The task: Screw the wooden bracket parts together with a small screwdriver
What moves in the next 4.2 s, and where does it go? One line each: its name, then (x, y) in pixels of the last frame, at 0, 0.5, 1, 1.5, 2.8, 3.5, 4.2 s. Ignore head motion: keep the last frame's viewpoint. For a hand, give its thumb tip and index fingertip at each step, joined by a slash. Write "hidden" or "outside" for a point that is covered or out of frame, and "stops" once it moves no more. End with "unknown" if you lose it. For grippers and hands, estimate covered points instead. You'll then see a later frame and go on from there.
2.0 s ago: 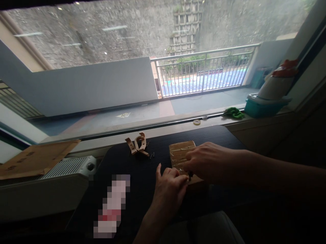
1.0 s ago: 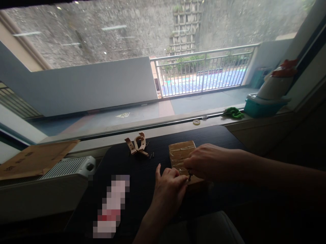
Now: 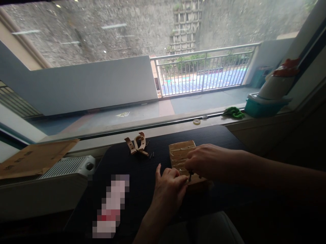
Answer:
right hand: (198, 171)/(197, 176) (198, 173)/(197, 175) (198, 169)/(196, 172) (198, 174)/(200, 178) (198, 173)/(197, 176) (191, 164)/(197, 166) (196, 159)/(197, 158)

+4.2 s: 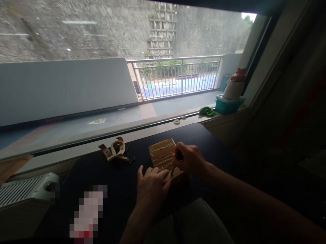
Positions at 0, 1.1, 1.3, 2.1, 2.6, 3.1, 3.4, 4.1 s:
right hand: (175, 155)/(176, 154) (167, 163)/(169, 165) (167, 161)/(169, 162) (167, 163)/(172, 165) (168, 161)/(170, 162) (169, 164)/(173, 164) (172, 166)/(173, 164) (178, 166)/(175, 169)

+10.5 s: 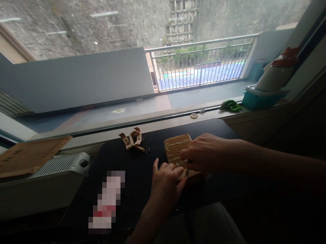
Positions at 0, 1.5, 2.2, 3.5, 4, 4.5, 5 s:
right hand: (193, 164)/(195, 165) (201, 165)/(200, 168) (198, 169)/(197, 171) (197, 173)/(196, 170) (194, 162)/(198, 165) (194, 167)/(194, 169) (197, 171)/(199, 173)

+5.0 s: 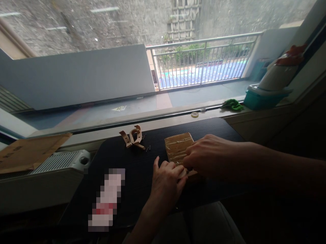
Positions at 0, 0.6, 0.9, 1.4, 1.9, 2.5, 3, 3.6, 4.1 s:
right hand: (197, 170)/(200, 172) (198, 169)/(198, 169) (197, 169)/(197, 171) (196, 170)/(196, 170) (191, 163)/(196, 165) (191, 162)/(195, 164) (196, 170)/(196, 171) (198, 165)/(197, 168) (189, 165)/(193, 164)

